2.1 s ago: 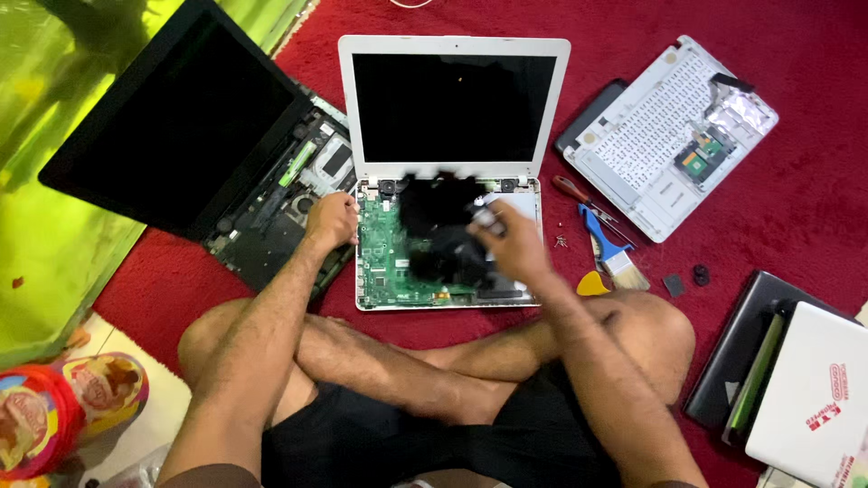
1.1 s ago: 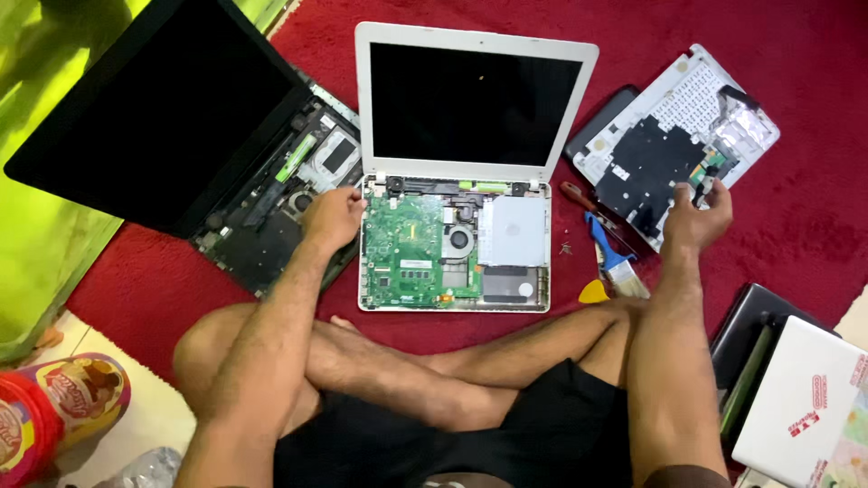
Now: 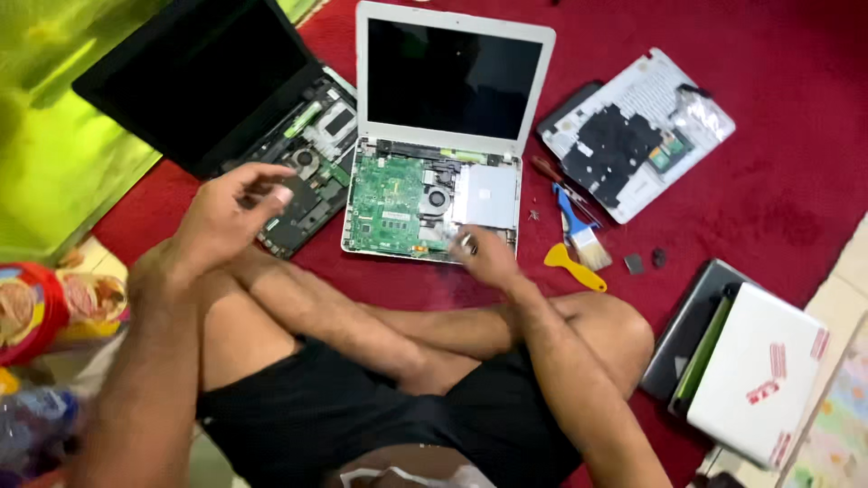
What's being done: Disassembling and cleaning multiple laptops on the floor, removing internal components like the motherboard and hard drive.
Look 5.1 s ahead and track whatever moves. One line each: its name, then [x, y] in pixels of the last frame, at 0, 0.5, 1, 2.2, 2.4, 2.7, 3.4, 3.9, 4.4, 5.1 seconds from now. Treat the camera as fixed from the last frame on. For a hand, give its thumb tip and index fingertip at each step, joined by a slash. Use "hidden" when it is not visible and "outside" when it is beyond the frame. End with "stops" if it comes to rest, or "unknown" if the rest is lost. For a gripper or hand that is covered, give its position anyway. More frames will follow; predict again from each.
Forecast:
black and silver screwdriver: [465, 243] [440, 283] [444, 245] [441, 248] [440, 255] [433, 258] [466, 233] [460, 241] [431, 255] [427, 248]
left hand: [279, 187]/[286, 163] [385, 211]/[388, 183] [409, 229]/[413, 227] [390, 188]/[392, 188] [400, 204]/[403, 200] [399, 212]/[405, 208] [411, 233]/[419, 228] [393, 204]/[394, 196] [371, 196]/[367, 179] [369, 203]/[368, 175]
right hand: [454, 244]/[460, 239] [446, 291]/[452, 283] [450, 251]/[447, 240] [436, 260]/[439, 247] [446, 266]/[442, 253] [442, 265]/[433, 252] [445, 237]/[448, 229] [444, 245]/[463, 230] [420, 257]/[434, 254] [427, 254]/[429, 247]

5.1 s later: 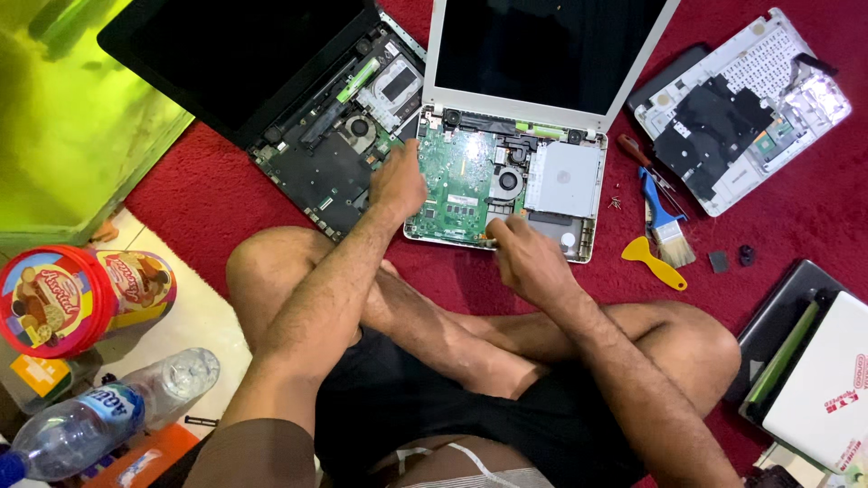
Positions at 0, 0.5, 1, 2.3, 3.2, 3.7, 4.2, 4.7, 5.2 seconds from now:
black and silver screwdriver: [494, 241] [499, 239] [498, 241] [559, 232] [564, 226] [522, 233] [551, 210] [634, 185] [629, 192]
left hand: [419, 181]/[417, 147] [471, 233]/[473, 235] [472, 241]/[475, 239] [482, 239]/[475, 239] [479, 240]/[474, 233] [494, 239]/[504, 201] [508, 210]/[513, 175] [424, 165]/[426, 140] [425, 157]/[420, 141]
right hand: [493, 249]/[495, 240] [505, 254]/[500, 234] [500, 245]/[505, 239] [545, 236]/[552, 219] [548, 230]/[560, 214] [501, 234]/[500, 226] [529, 210]/[536, 210] [616, 193]/[622, 181] [608, 193]/[616, 183]

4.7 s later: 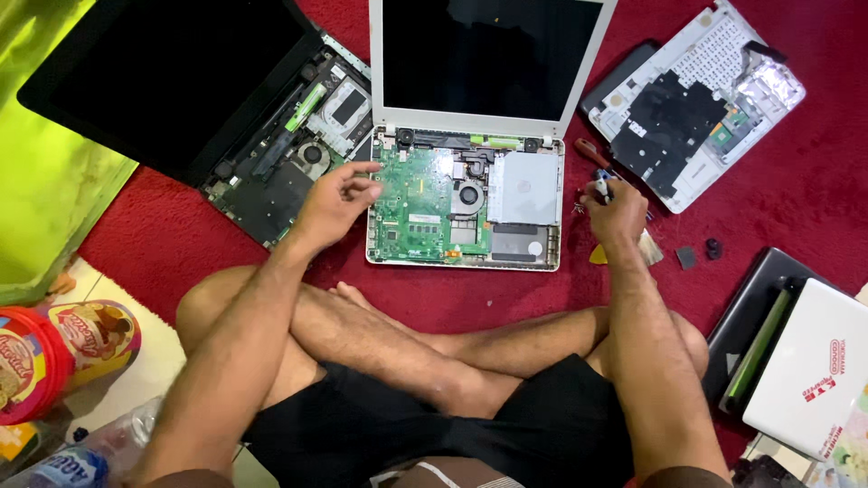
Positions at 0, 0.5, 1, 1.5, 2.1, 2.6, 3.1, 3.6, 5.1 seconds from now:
black and silver screwdriver: [602, 188] [597, 197] [459, 246] [501, 197] [505, 213] [479, 204] [469, 198] [467, 207] [473, 213]
left hand: [381, 193]/[382, 167] [387, 180]/[381, 164] [379, 195]/[375, 183] [379, 198]/[376, 186] [383, 198]/[374, 185] [383, 201]/[377, 191] [379, 202]/[377, 192] [404, 200]/[405, 173] [454, 224]/[456, 221]
right hand: [585, 197]/[589, 185] [576, 199]/[583, 189] [447, 263]/[451, 251] [477, 193]/[483, 189] [485, 212]/[491, 210] [459, 217]/[483, 218] [471, 219]/[455, 215] [458, 231]/[457, 201] [472, 223]/[472, 212]

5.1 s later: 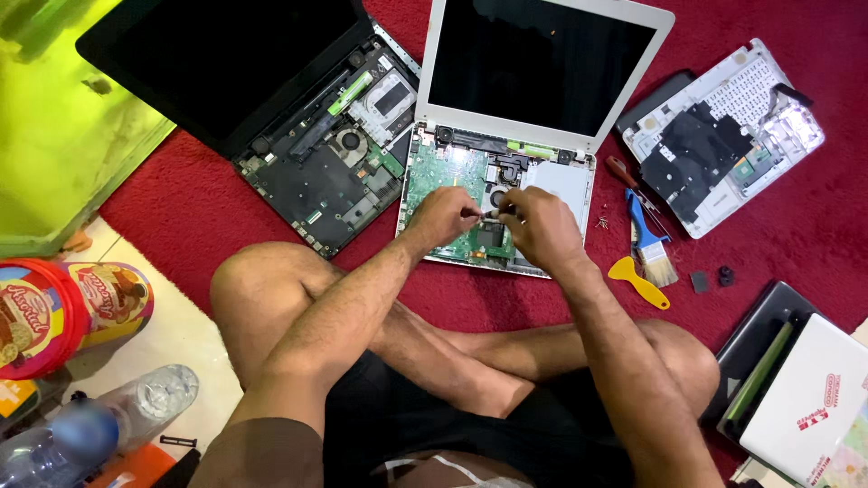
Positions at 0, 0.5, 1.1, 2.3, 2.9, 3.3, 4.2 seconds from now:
black and silver screwdriver: [505, 211] [543, 200] [545, 205] [546, 224] [563, 212] [531, 230] [619, 203]
left hand: [478, 222]/[480, 219] [479, 215]/[479, 212] [478, 221]/[470, 224] [472, 232]/[469, 239] [504, 221]/[498, 230] [511, 221]/[510, 230] [398, 148]/[413, 145]
right hand: [502, 220]/[503, 210] [529, 200]/[535, 191] [529, 204]/[535, 203] [528, 218]/[532, 218] [564, 200]/[553, 215] [506, 231]/[512, 224] [605, 205]/[609, 208]

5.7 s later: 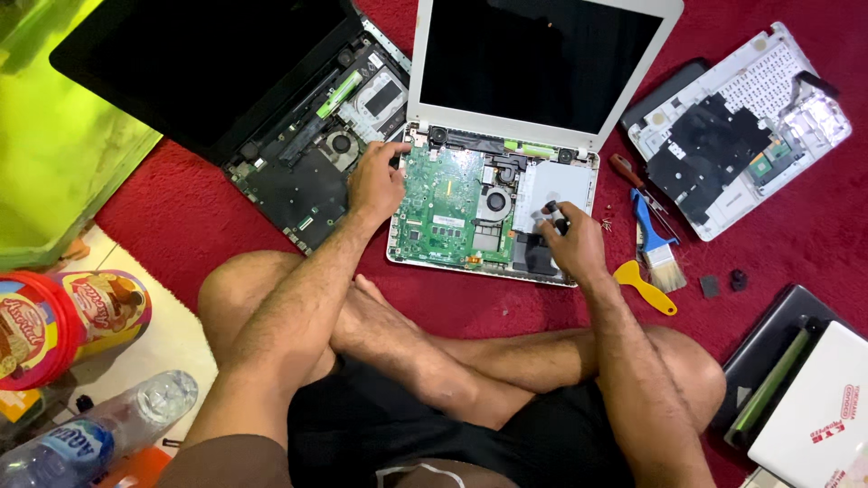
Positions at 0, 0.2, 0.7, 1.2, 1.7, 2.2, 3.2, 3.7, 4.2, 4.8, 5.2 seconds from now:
black and silver screwdriver: [556, 217] [576, 201] [568, 194] [566, 196] [554, 195] [525, 183] [536, 188] [536, 190] [573, 206] [681, 226] [714, 238]
left hand: [402, 173]/[410, 153] [401, 174]/[410, 152] [401, 175]/[409, 152] [401, 173]/[410, 151] [401, 174]/[411, 152] [403, 178]/[414, 154] [403, 176]/[413, 154] [403, 176]/[413, 154] [494, 196]/[501, 189] [601, 211]/[599, 208] [611, 219]/[608, 214]
right hand: [540, 227]/[543, 215] [561, 215]/[558, 202] [572, 189]/[588, 183] [566, 190]/[579, 186] [545, 191]/[563, 185] [531, 198]/[527, 196] [540, 191]/[542, 182] [538, 198]/[540, 183] [575, 213]/[583, 201] [679, 227]/[693, 223] [710, 233]/[717, 232]

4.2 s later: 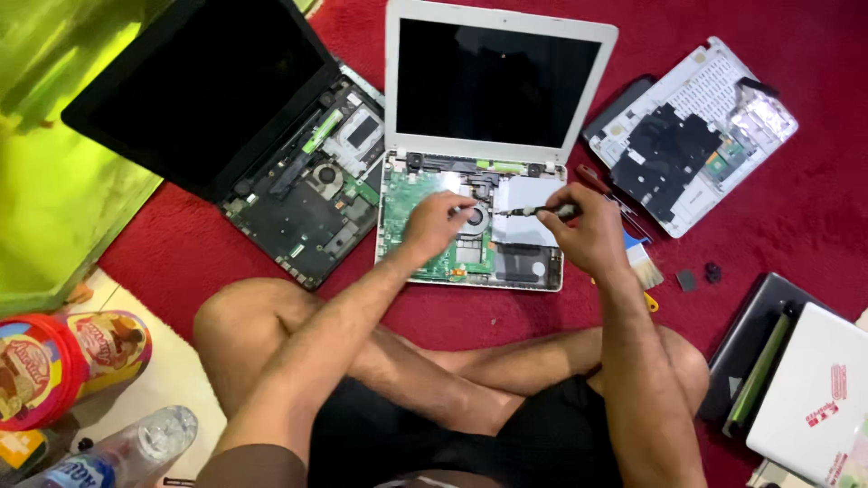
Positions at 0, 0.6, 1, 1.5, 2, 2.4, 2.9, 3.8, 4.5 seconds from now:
black and silver screwdriver: [540, 211] [642, 221] [673, 229] [625, 215] [514, 234] [513, 219] [509, 209] [490, 199] [465, 187]
left hand: [469, 210]/[475, 203] [570, 215]/[568, 213] [583, 224]/[580, 219] [424, 170]/[427, 158] [409, 203]/[409, 179] [412, 209]/[414, 189] [411, 208]/[412, 187] [404, 197]/[404, 177] [386, 193]/[384, 166]
right hand: [542, 217]/[547, 206] [639, 222]/[652, 217] [669, 225]/[675, 224] [633, 218]/[639, 211] [502, 237]/[503, 227] [510, 219]/[513, 214] [502, 208]/[505, 203] [489, 198]/[491, 196] [470, 195]/[462, 187]

